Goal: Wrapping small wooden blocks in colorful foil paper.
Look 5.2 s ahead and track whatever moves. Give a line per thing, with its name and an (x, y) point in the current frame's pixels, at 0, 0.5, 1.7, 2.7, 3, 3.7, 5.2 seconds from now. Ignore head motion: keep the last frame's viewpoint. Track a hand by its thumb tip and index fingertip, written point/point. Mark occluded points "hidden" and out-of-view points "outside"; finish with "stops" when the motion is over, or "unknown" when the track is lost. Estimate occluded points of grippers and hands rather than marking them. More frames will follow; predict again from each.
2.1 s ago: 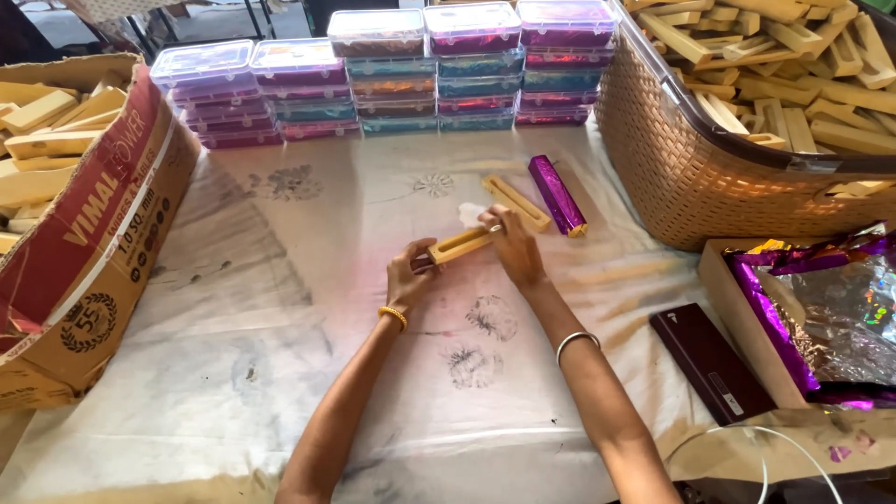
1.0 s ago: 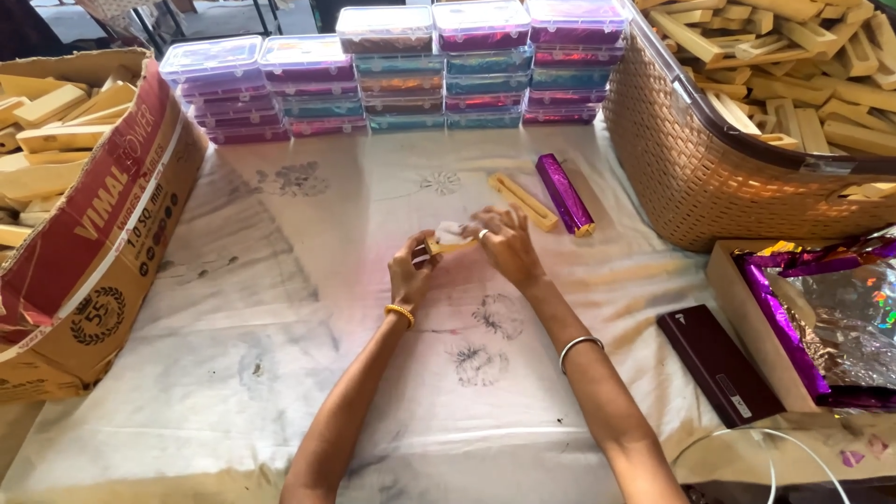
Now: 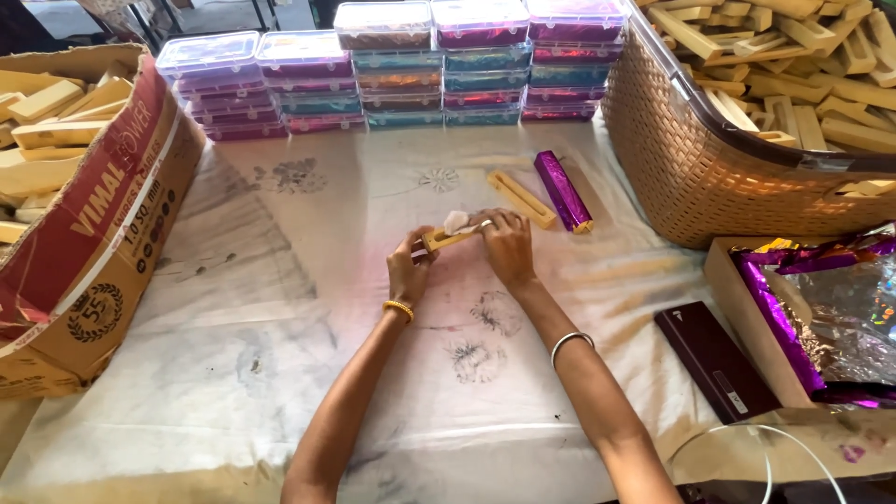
white wiping cloth: (461, 223) (467, 217) (442, 244) (471, 225) (471, 224) (447, 234) (471, 225)
right hand: (483, 228)/(478, 222) (476, 225)/(486, 202) (462, 245)/(459, 227) (489, 233)/(482, 224) (490, 231)/(481, 224) (478, 234)/(468, 225) (472, 238)/(473, 221)

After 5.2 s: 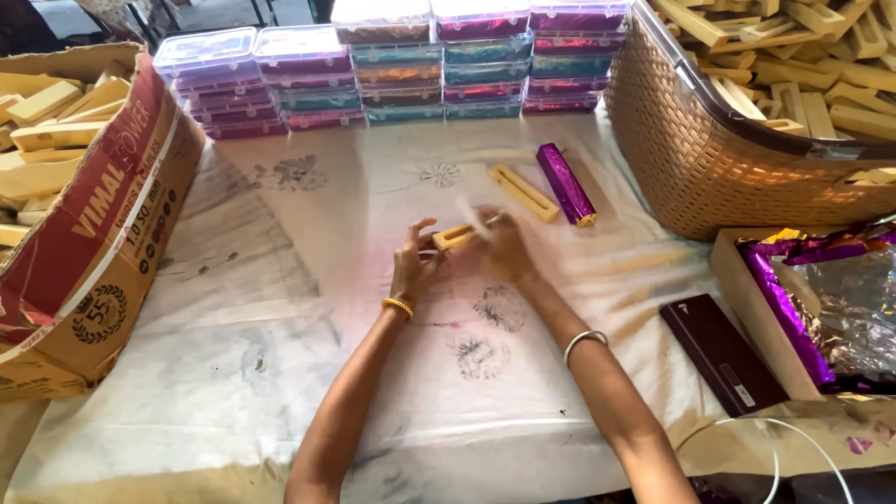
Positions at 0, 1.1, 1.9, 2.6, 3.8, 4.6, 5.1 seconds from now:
white wiping cloth: (475, 220) (452, 229) (446, 224) (432, 230) (475, 226) (502, 209) (452, 231)
left hand: (445, 253)/(431, 220) (441, 246)/(428, 221) (437, 242)/(433, 227) (424, 240)/(431, 233) (447, 247)/(427, 219) (456, 255)/(444, 222) (450, 248)/(428, 205)
right hand: (475, 233)/(477, 216) (455, 241)/(443, 217) (462, 238)/(449, 215) (443, 256)/(434, 234) (487, 240)/(478, 223) (508, 218)/(504, 210) (455, 245)/(443, 220)

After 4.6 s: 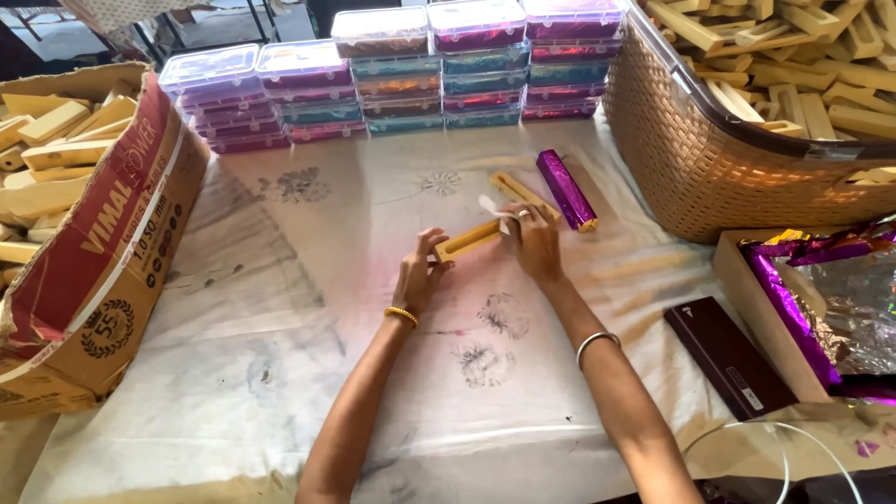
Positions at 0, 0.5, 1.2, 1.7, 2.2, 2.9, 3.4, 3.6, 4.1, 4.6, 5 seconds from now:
slotted wooden block: (473, 238) (473, 235) (450, 229) (456, 234) (413, 223) (453, 252) (482, 256) (463, 255) (463, 249) (453, 243) (459, 238)
white wiping cloth: (497, 213) (448, 235) (488, 224) (490, 226) (459, 260) (475, 207) (502, 224) (493, 226) (500, 231) (449, 245) (462, 230)
left hand: (453, 259)/(440, 227) (447, 252)/(424, 210) (427, 238)/(422, 216) (433, 243)/(428, 222) (446, 245)/(438, 238) (454, 256)/(453, 249) (471, 281)/(465, 253) (461, 272)/(455, 258) (448, 266)/(437, 241) (448, 264)/(429, 226) (435, 248)/(435, 234)
right hand: (503, 222)/(499, 213) (451, 250)/(439, 225) (494, 212)/(488, 221) (501, 211)/(491, 217) (459, 234)/(458, 227) (465, 238)/(464, 202) (507, 208)/(499, 224) (498, 216)/(496, 227) (500, 208)/(500, 230) (456, 245)/(450, 232) (463, 241)/(459, 224)

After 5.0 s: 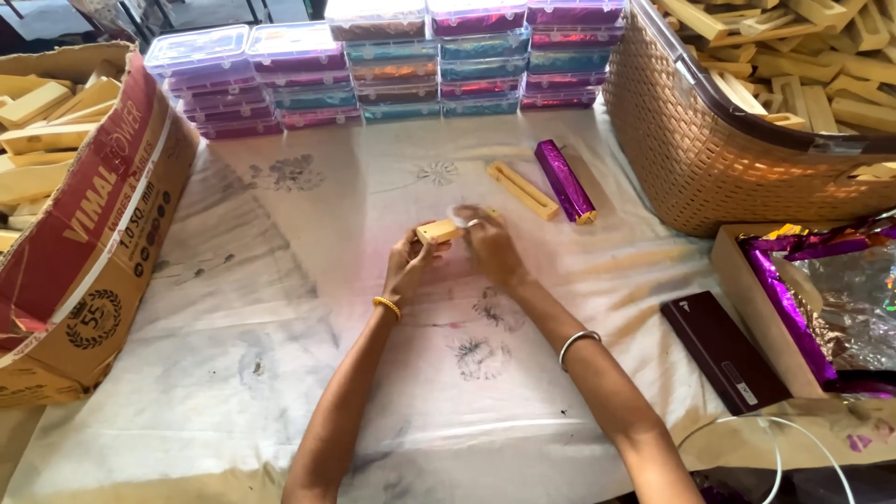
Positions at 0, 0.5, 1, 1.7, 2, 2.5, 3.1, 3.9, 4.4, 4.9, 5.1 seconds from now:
slotted wooden block: (456, 227) (450, 232) (454, 229) (454, 231) (464, 237) (469, 246) (464, 236) (464, 230) (467, 231) stops
white wiping cloth: (461, 218) (455, 239) (487, 228) (486, 228) (516, 198) (497, 224) (513, 207) (475, 230) (464, 231) (461, 234) (493, 225)
left hand: (433, 237)/(433, 222) (394, 221)/(416, 216) (417, 224)/(429, 220) (430, 230)/(424, 217) (430, 258)/(441, 225) (440, 274)/(446, 242) (446, 256)/(438, 230) (449, 247)/(428, 209) (452, 250)/(435, 214) (452, 255)/(440, 219) (454, 255)/(442, 222)
right hand: (461, 230)/(457, 212) (454, 242)/(443, 217) (489, 225)/(487, 208) (493, 228)/(482, 209) (522, 198)/(520, 180) (495, 230)/(493, 226) (504, 214)/(508, 197) (488, 228)/(476, 221) (480, 228)/(473, 219) (473, 233)/(464, 221) (499, 223)/(490, 217)

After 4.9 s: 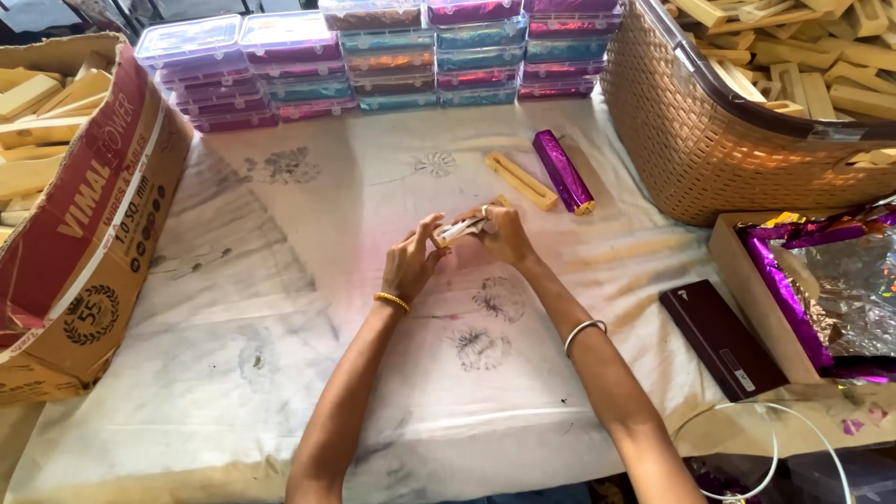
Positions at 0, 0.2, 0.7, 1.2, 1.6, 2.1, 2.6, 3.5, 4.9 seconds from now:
slotted wooden block: (469, 224) (470, 223) (461, 226) (456, 224) (466, 224) (458, 224) (380, 201) stops
white wiping cloth: (459, 228) (491, 219) (453, 220) (476, 208) (438, 228) (481, 206) (467, 241) (461, 251) (466, 244)
left hand: (450, 249)/(439, 213) (452, 249)/(440, 217) (444, 246)/(433, 212) (440, 243)/(409, 204) (439, 250)/(415, 203) (435, 246)/(432, 218) (389, 223)/(377, 206) (448, 255)/(441, 235) (456, 259)/(436, 220)
right hand: (471, 228)/(462, 215) (498, 217)/(488, 211) (458, 228)/(451, 212) (479, 228)/(478, 203) (438, 248)/(432, 213) (482, 218)/(475, 194) (503, 182)/(486, 187) (471, 226)/(488, 225) (483, 242)/(504, 231)

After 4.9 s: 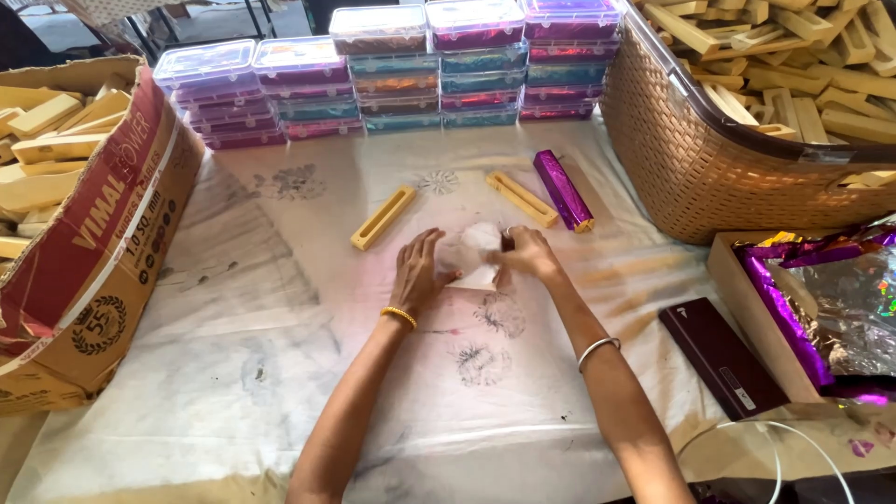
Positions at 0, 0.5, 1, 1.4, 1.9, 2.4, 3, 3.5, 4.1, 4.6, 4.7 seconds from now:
slotted wooden block: (521, 199) (516, 199) (463, 246) (475, 241) (472, 239) (468, 241) (465, 240) (471, 238) (468, 241) (453, 239) (466, 239)
white wiping cloth: (469, 255) (519, 196) (477, 236) (451, 246) (441, 230) (436, 237) (435, 239) (441, 237) (455, 232) (454, 235) (476, 232)
left hand: (459, 270)/(440, 231) (456, 262)/(433, 229) (445, 266)/(421, 229) (441, 260)/(434, 232) (440, 254)/(428, 227) (450, 258)/(432, 236) (446, 254)/(425, 226) (452, 260)/(436, 228) (448, 255)/(433, 229) (429, 239)/(431, 233) (445, 246)/(442, 235)
right hand: (485, 253)/(506, 243) (521, 222)/(528, 198) (506, 250)/(485, 236) (470, 255)/(456, 243) (456, 239)/(460, 238) (451, 243)/(457, 240) (449, 241)/(453, 243) (446, 242)/(457, 237) (466, 242)/(471, 234) (461, 255)/(464, 229) (478, 242)/(480, 224)

